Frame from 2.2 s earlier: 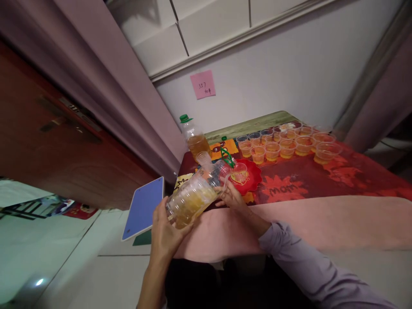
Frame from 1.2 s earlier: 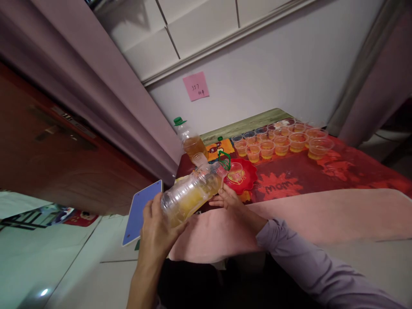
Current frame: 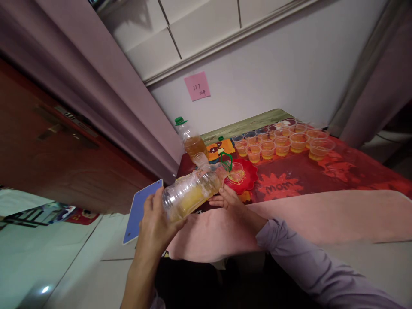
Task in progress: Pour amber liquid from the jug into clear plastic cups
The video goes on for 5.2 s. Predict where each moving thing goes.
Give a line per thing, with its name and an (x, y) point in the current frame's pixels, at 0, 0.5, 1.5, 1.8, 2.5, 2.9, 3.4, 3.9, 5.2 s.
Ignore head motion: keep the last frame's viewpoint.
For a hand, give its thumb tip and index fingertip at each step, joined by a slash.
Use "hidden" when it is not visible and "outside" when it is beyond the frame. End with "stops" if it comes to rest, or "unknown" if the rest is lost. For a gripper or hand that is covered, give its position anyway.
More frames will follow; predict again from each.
open clear jug with green handle: (192, 194) (192, 194) (192, 194) (192, 194) (192, 194) (192, 194) (193, 193) (191, 190) (175, 194)
clear plastic cup: (236, 173) (236, 173) (236, 173) (236, 173) (236, 173) (236, 173) (236, 173) (236, 173) (250, 158)
left hand: (184, 215)/(164, 187) (184, 215)/(164, 187) (183, 215)/(164, 187) (183, 215)/(164, 187) (184, 214)/(165, 187) (184, 215)/(165, 187) (185, 214)/(166, 188) (196, 213)/(171, 201) (191, 216)/(170, 209)
right hand: (217, 188)/(213, 186) (217, 188)/(214, 186) (217, 188)/(214, 187) (217, 188)/(214, 186) (217, 188)/(214, 187) (217, 188)/(214, 186) (217, 188)/(215, 187) (222, 185)/(215, 177) (245, 160)/(254, 151)

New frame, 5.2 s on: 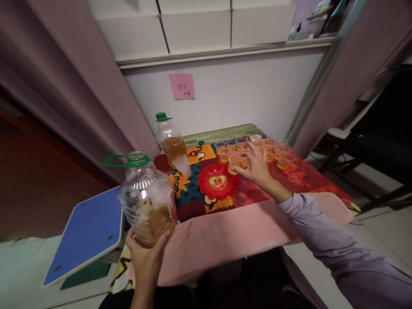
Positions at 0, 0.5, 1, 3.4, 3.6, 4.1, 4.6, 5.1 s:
open clear jug with green handle: (148, 203) (147, 203) (147, 203) (153, 201) (153, 200) (174, 202) (187, 203) (180, 204)
clear plastic cup: (237, 164) (268, 163) (272, 163) stops
left hand: (169, 230)/(137, 224) (168, 230)/(138, 225) (168, 230)/(137, 225) (167, 229)/(136, 224) (167, 229)/(130, 224) (174, 228)/(137, 211) (183, 236)/(141, 213) (155, 232)/(159, 215)
right hand: (231, 167)/(238, 158) (265, 162)/(272, 158) (267, 161)/(277, 152) (223, 179)/(217, 174) (220, 179)/(223, 165) (204, 195)/(202, 186) (212, 176)/(205, 178) (206, 178)/(203, 174)

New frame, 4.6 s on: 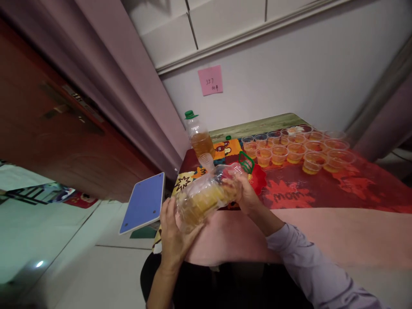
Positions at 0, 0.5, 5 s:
open clear jug with green handle: (207, 196) (202, 195) (196, 189)
left hand: (203, 224)/(170, 198) (180, 216)/(186, 202) (171, 216)/(172, 203)

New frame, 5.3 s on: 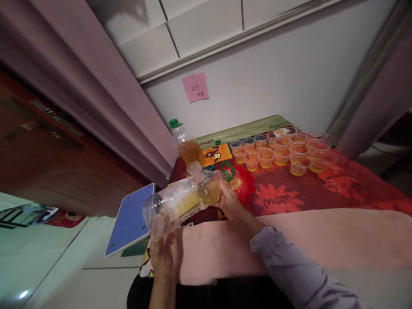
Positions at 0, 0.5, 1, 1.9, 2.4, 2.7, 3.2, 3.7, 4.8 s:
open clear jug with green handle: (185, 201) (184, 201) (184, 202) (184, 202) (185, 203) (173, 205) (162, 206) (163, 207) (161, 209)
clear plastic cup: (234, 179) (234, 179) (234, 179) (234, 179) (234, 179) (234, 179) (234, 179) (231, 180) (280, 167)
left hand: (155, 234)/(158, 220) (156, 235)/(159, 219) (157, 234)/(160, 218) (156, 236)/(159, 218) (153, 238)/(167, 216) (145, 240)/(155, 217) (139, 243)/(153, 220) stops
right hand: (219, 180)/(211, 181) (218, 181)/(210, 183) (217, 181)/(209, 184) (217, 180)/(209, 183) (213, 185)/(209, 181) (209, 194)/(202, 187) (209, 200)/(210, 200) (235, 183)/(233, 185) (284, 171)/(283, 171)

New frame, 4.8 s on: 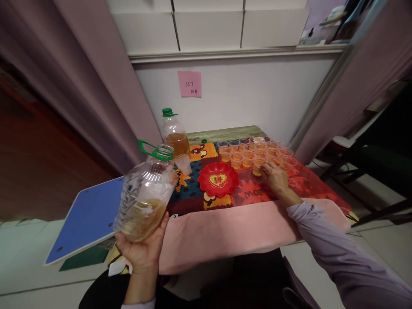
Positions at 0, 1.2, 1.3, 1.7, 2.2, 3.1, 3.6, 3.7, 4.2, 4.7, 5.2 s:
open clear jug with green handle: (147, 197) (148, 196) (149, 196) (147, 196) (146, 195) (145, 197) (145, 197) (145, 196) (144, 197) (151, 196) (155, 196)
clear plastic cup: hidden hidden hidden hidden hidden (181, 167) (181, 168) (181, 168) (182, 165) (216, 171) (218, 177)
stack of empty plastic cups: (183, 164) (183, 169) (183, 169) (183, 171) (184, 168) (182, 174) (182, 174) (182, 174) (182, 170) stops
right hand: (262, 169)/(261, 170) (183, 168)/(180, 167) unknown

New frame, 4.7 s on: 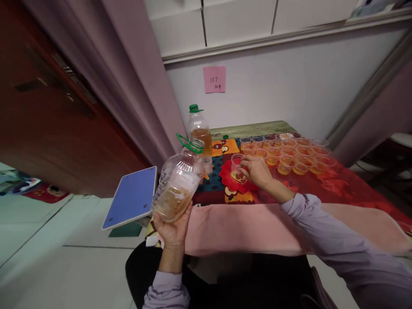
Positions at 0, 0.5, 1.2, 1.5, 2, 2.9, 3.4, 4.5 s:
open clear jug with green handle: (179, 183) (182, 184) (190, 187) (196, 187) (201, 186) (202, 182) stops
left hand: (155, 213)/(164, 195) (158, 212)/(167, 194) (165, 209)/(171, 195) (172, 207)/(176, 195) (175, 202)/(176, 195) (180, 190)/(178, 186) (181, 188)/(179, 186) (184, 188)/(180, 183)
right hand: (238, 167)/(238, 167) (244, 174)/(241, 164) (239, 171)/(241, 161) (228, 179)/(223, 174) (229, 179)/(224, 175) (234, 175)/(226, 177) stops

